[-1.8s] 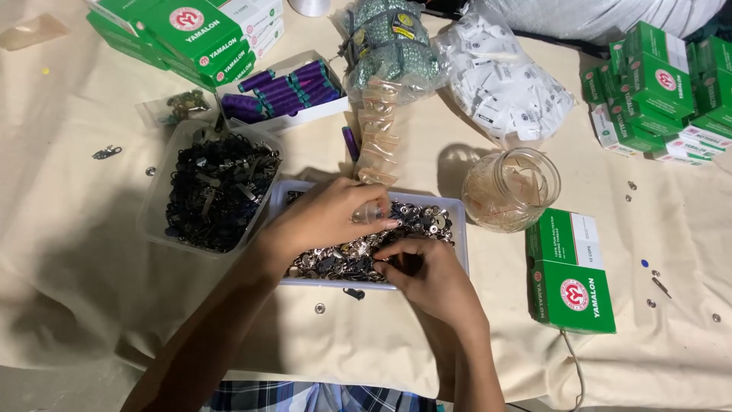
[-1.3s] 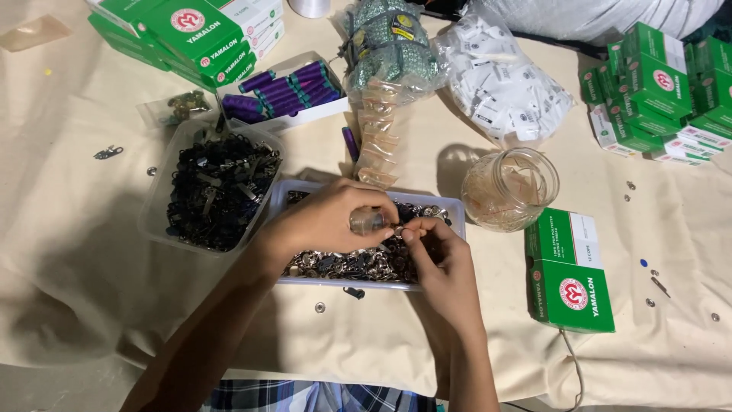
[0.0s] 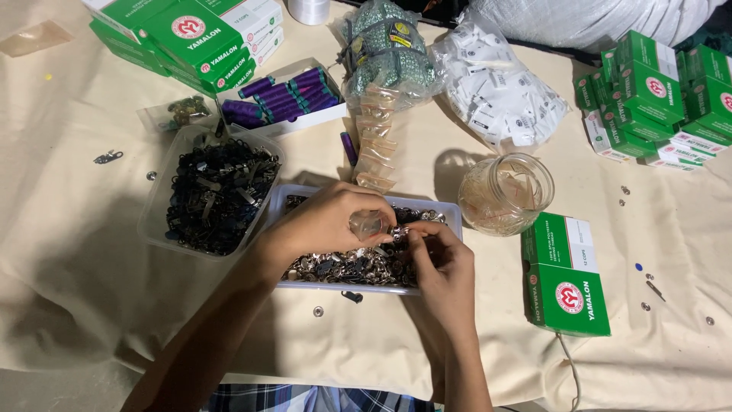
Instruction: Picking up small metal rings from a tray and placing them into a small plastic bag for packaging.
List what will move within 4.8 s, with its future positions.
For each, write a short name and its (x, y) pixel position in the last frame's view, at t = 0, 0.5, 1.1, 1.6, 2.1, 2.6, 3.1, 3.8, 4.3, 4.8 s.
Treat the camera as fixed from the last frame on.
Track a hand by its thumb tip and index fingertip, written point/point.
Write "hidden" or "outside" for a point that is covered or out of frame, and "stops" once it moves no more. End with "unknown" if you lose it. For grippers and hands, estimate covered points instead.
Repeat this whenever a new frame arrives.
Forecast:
small clear plastic bag: (367, 225) (367, 223) (368, 200) (361, 189) (358, 179) (372, 218) (371, 226) (353, 177) (359, 175) (362, 184)
left hand: (389, 243)/(395, 226) (390, 242)/(389, 221) (388, 218)/(390, 192) (381, 201)/(365, 180) (377, 187)/(367, 164) (387, 233)/(398, 205) (387, 242)/(403, 208) (364, 177)/(363, 157) (358, 169)/(370, 162) (369, 187)/(378, 163)
right hand: (413, 233)/(407, 225) (402, 235)/(398, 226) (381, 255)/(376, 242) (381, 251)/(370, 240) (362, 242)/(357, 240) (406, 229)/(406, 223) (394, 227)/(394, 221) (384, 241)/(382, 236) (377, 240)/(377, 224) (363, 255)/(365, 228)

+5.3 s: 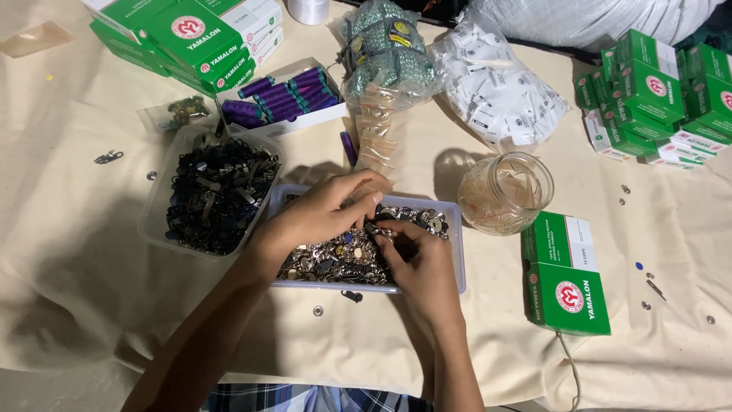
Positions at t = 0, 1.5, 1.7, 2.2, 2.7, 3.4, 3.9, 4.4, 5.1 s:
small clear plastic bag: (364, 196) (368, 200) (367, 194) (362, 184) (356, 169) (358, 176) (362, 185) (368, 196) (369, 201)
left hand: (376, 199)/(389, 193) (381, 203)/(395, 197) (383, 201)/(392, 190) (379, 204)/(383, 165) (376, 178)/(372, 140) (379, 191)/(377, 173) (385, 204)/(376, 177) (375, 209)/(378, 181) (381, 218)/(386, 196)
right hand: (382, 239)/(377, 226) (403, 226)/(398, 213) (399, 231)/(393, 210) (371, 252)/(367, 240) (334, 253)/(331, 228) (410, 252)/(398, 237) (376, 254)/(372, 238) (405, 254)/(404, 234) (381, 252)/(385, 232)

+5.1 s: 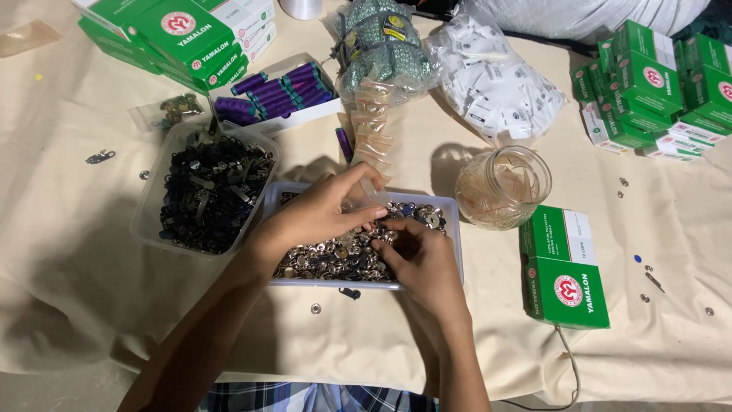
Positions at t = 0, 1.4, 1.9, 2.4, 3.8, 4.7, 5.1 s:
small clear plastic bag: (365, 197) (362, 207) (366, 214) (366, 208) (364, 210) (358, 213) (359, 213)
left hand: (377, 214)/(381, 191) (380, 235)/(394, 182) (386, 231)/(396, 204) (379, 220)/(391, 205) (378, 221)/(384, 207) (369, 230)/(379, 221) (374, 229)/(383, 219)
right hand: (377, 249)/(382, 228) (388, 238)/(394, 220) (399, 231)/(403, 226) (412, 225)/(409, 219) (375, 248)/(387, 217) (391, 236)/(389, 222) (389, 232)/(387, 219)

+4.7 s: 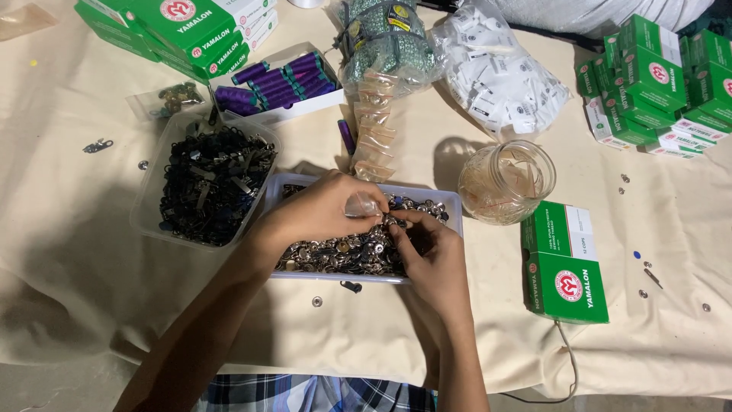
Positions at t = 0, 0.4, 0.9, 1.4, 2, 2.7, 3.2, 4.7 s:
small clear plastic bag: (363, 206) (363, 206) (362, 204) (365, 196) (361, 214) (362, 210) (361, 208) (368, 187)
left hand: (373, 224)/(383, 214) (379, 223)/(388, 213) (379, 219)/(387, 211) (382, 205)/(391, 194) (373, 227)/(384, 220) (384, 226)/(382, 223) (384, 225)/(383, 224) (380, 200)/(387, 194)
right hand: (394, 229)/(392, 215) (393, 225)/(391, 213) (398, 231)/(394, 211) (383, 241)/(387, 219) (389, 235)/(388, 224) (389, 235)/(394, 223) (410, 220)/(410, 212) (402, 240)/(401, 223)

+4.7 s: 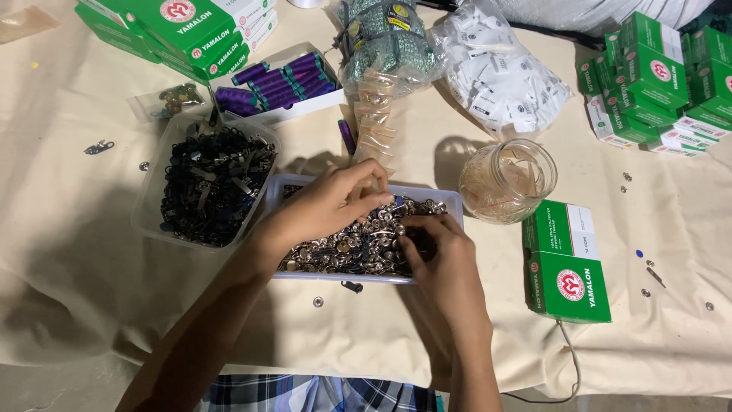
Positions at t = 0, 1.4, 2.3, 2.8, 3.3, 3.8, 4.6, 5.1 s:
small clear plastic bag: (368, 188) (367, 212) (373, 219) (366, 192) (369, 200) (368, 212) (369, 215) (375, 216)
left hand: (380, 201)/(388, 194) (374, 220)/(381, 205) (388, 238)/(394, 210) (380, 199)/(376, 185) (383, 210)/(378, 204) (383, 227)/(388, 209) (385, 228)/(395, 211) (390, 233)/(394, 211)
right hand: (403, 240)/(402, 223) (396, 231)/(396, 221) (400, 221)/(399, 217) (395, 222)/(403, 205) (381, 245)/(389, 214) (381, 241)/(385, 217) (395, 230)/(398, 223) (410, 219)/(405, 211)

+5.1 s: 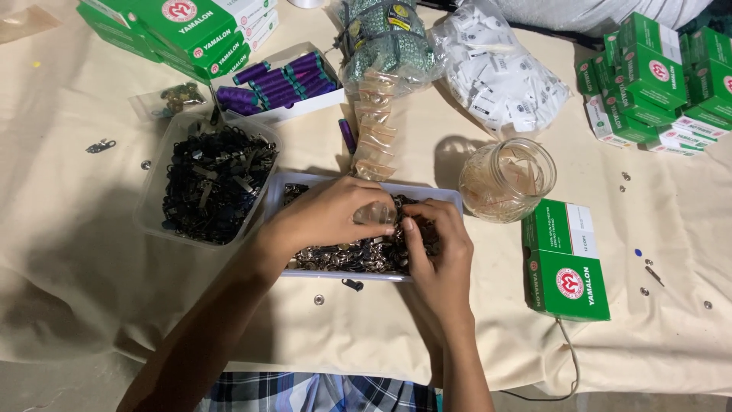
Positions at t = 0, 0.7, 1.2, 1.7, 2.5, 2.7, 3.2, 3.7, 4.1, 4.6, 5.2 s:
left hand: (390, 231)/(394, 209) (382, 226)/(383, 208) (374, 230)/(381, 221) (376, 229)/(384, 221) (378, 223)/(395, 205) (379, 222)/(397, 208) (378, 224)/(397, 211) (379, 222)/(397, 213) (381, 226)/(398, 219) (382, 225)/(399, 217) (388, 235)/(395, 214)
right hand: (411, 216)/(406, 208) (406, 231)/(401, 215) (396, 238)/(392, 223) (398, 234)/(392, 226) (412, 222)/(411, 213) (403, 228)/(403, 219) (403, 227)/(398, 215) (403, 230)/(399, 221) (405, 227)/(405, 223) (404, 226)/(404, 219) (395, 217)/(395, 207)

